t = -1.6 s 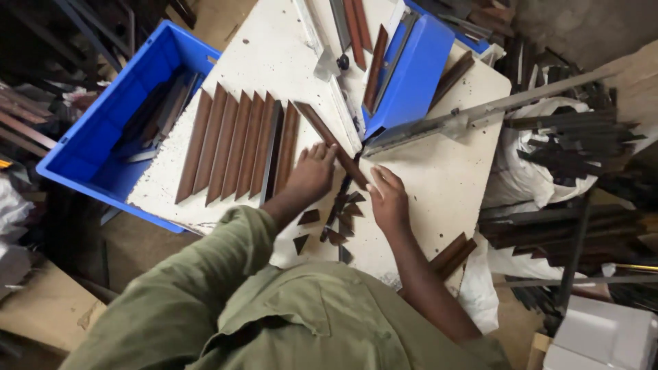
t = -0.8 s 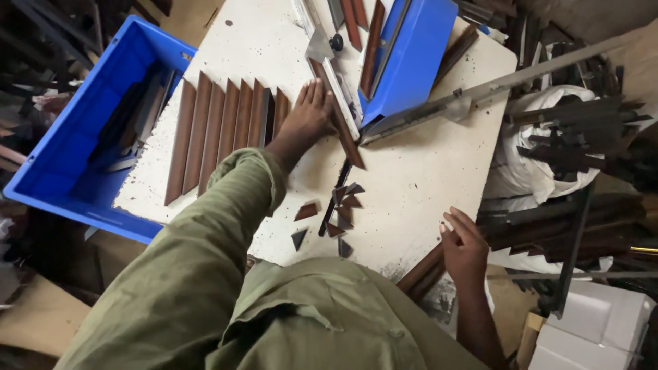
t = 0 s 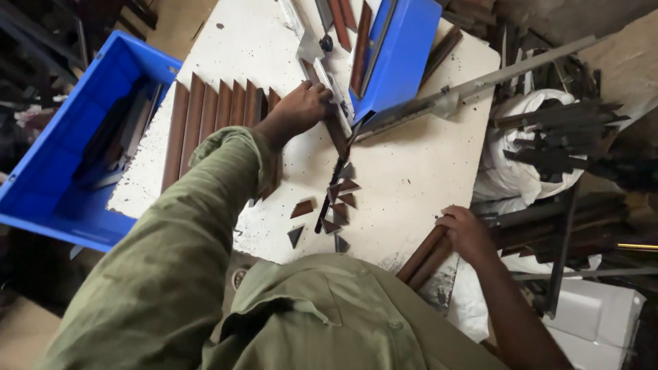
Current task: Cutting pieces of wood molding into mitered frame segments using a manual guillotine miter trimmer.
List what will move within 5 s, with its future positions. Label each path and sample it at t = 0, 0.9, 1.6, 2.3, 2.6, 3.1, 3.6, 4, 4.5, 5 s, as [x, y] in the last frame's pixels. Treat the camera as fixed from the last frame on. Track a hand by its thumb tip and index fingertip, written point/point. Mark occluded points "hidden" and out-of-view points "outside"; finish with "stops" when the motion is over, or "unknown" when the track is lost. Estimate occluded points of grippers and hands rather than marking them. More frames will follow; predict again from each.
short brown molding piece: [326, 107] [250, 112] stops
short brown molding piece: [422, 254] [322, 132] [325, 109] [326, 121] [286, 142] [263, 110] stops
short brown molding piece: [432, 265] [432, 265] [432, 265] [429, 252] [425, 209] [311, 136] [319, 117] [314, 100] [312, 111] [288, 119]
left hand: [315, 114]/[321, 109] [320, 143]/[318, 118] [323, 116]/[318, 84] [313, 106]/[321, 103] [276, 142]/[301, 138] [315, 158]/[312, 130] [318, 134]/[315, 99] [319, 111]/[312, 84] [310, 114]/[311, 112] [300, 131]/[309, 122]
right hand: [453, 230]/[439, 223] [395, 208]/[396, 197] [460, 228]/[463, 220] [462, 236]/[454, 222] [442, 224]/[447, 208] [373, 202]/[375, 186] [450, 234]/[454, 224] [461, 235]/[465, 225] [433, 235]/[435, 225] [369, 232]/[368, 223]

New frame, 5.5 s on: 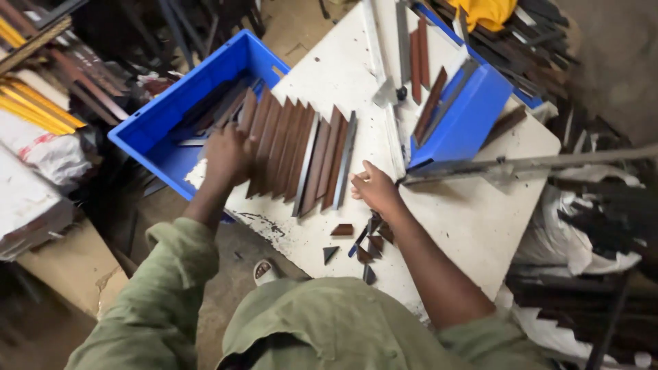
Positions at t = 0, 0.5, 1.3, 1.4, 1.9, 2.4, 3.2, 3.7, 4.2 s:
short brown molding piece: [345, 160] [346, 156] [337, 108] [324, 94] hidden hidden hidden hidden hidden
bunch of mitered molding pieces: [283, 149] [320, 156] [205, 131] stops
pile of small triangular offcuts: [365, 245] [365, 245] [365, 245] [365, 245] [365, 245] [394, 215] [459, 223] hidden hidden
left hand: [258, 140]/[244, 130] [328, 146]/[301, 132] [178, 280]/[173, 267] [173, 285]/[166, 272] [195, 290]/[189, 273] [242, 321]/[238, 298] unknown
right hand: [353, 176]/[361, 160] [333, 175]/[328, 167] [270, 77]/[284, 54] [305, 108]/[322, 87] [252, 74]/[265, 70] [349, 234]/[360, 209] [513, 284]/[548, 275] [450, 235]/[455, 224] outside

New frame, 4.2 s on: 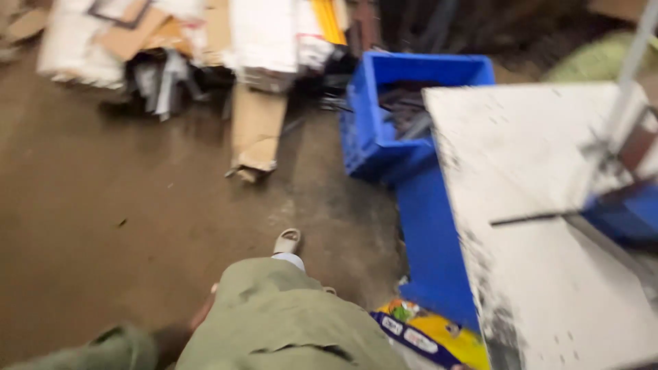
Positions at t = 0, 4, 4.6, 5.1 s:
long brown molding strip: hidden outside [217, 313] [270, 185]
left hand: [249, 353]/[247, 349] outside [94, 280]/[85, 284] [128, 196]/[126, 189]

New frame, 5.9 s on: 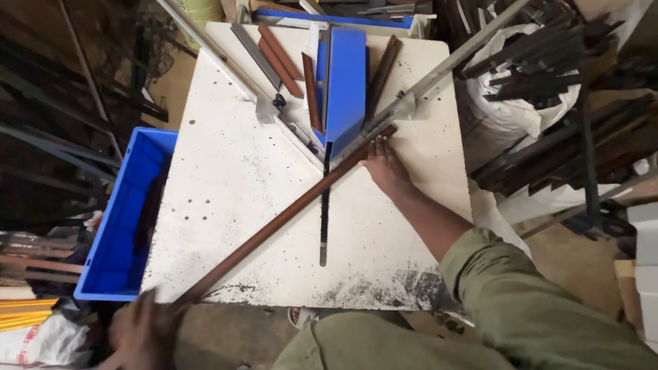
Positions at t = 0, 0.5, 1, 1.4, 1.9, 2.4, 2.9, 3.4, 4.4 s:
long brown molding strip: [252, 247] [269, 215] [247, 226] [221, 236] [201, 266] [252, 253] [254, 233] [231, 231] [252, 244]
short brown molding piece: hidden hidden hidden hidden [371, 209] [400, 225] stops
left hand: [182, 311]/[161, 289] [230, 257]/[241, 229] [229, 257]/[239, 225] [233, 243]/[241, 219] [245, 245]/[257, 227] [247, 265]/[252, 254] [243, 248]/[249, 232] [246, 228]/[250, 216] [246, 256]/[253, 243]
right hand: [360, 162]/[375, 140] [358, 155]/[373, 131] [360, 152]/[375, 128] [362, 146]/[377, 123] [368, 208]/[378, 187] [364, 177]/[365, 155] [362, 158]/[375, 136] [363, 147]/[375, 122] [362, 175]/[365, 151]

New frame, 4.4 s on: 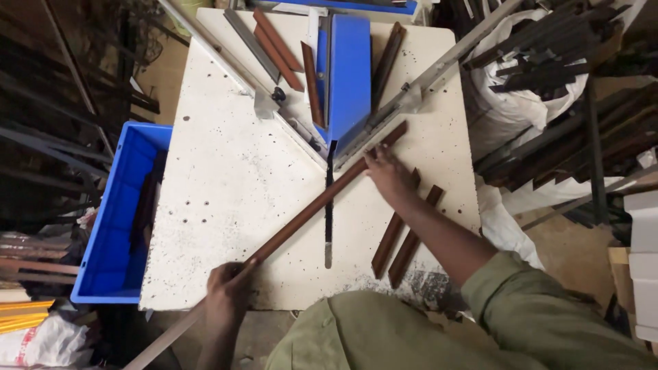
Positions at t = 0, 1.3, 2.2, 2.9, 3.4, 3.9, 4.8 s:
long brown molding strip: [257, 258] [209, 282] [254, 248] [225, 251] [199, 292] [253, 257] [236, 245]
short brown molding piece: hidden [363, 190] [425, 229] stops
short brown molding piece: hidden hidden hidden hidden [378, 214] [405, 222] [405, 222]
left hand: [252, 272]/[258, 258] [256, 251]/[261, 239] [244, 265]/[247, 252] [246, 243]/[249, 231] [257, 257]/[262, 243] [279, 246]/[281, 237] [242, 250]/[247, 238]
right hand: [365, 175]/[367, 150] [368, 209]/[368, 183] [362, 162]/[375, 135] [364, 144]/[377, 119] [375, 219]/[382, 197] [356, 190]/[365, 162] [371, 144]/[387, 117]

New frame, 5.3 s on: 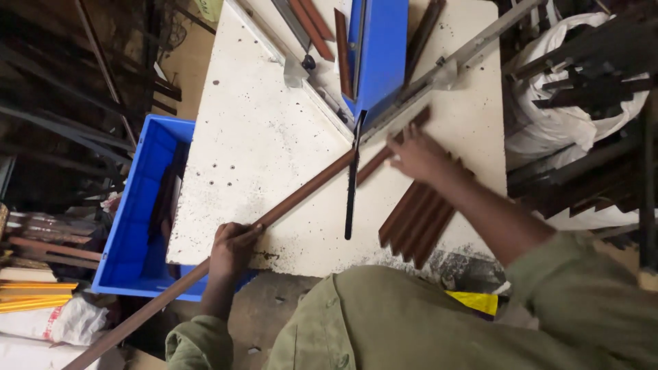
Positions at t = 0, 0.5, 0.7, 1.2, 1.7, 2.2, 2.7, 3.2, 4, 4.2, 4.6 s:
long brown molding strip: [211, 263] [271, 251] [279, 241] [261, 232] [247, 227] [218, 268] [281, 234] [267, 227] [217, 256] [220, 263] [282, 231]
short brown molding piece: [393, 147] [418, 202] stops
short brown molding piece: hidden hidden hidden hidden hidden hidden hidden hidden [398, 164] [409, 184] [405, 198]
left hand: [257, 236]/[262, 225] [316, 224]/[323, 210] [297, 234]/[304, 217] [262, 241]/[265, 226] [265, 225]/[268, 214] [276, 237]/[277, 229] [295, 228]/[305, 216] [273, 230]/[276, 219] [273, 223]/[277, 216] [291, 223]/[294, 216] [320, 223]/[327, 211]
right hand: [387, 163]/[390, 135] [360, 205]/[374, 174] [377, 173]/[390, 145] [384, 151]/[400, 123] [384, 132]/[404, 101] [389, 202]/[403, 176] [378, 163]/[389, 136] [383, 147]/[400, 117] [384, 184]/[391, 154] [390, 198]/[400, 170] [383, 163]/[398, 133]

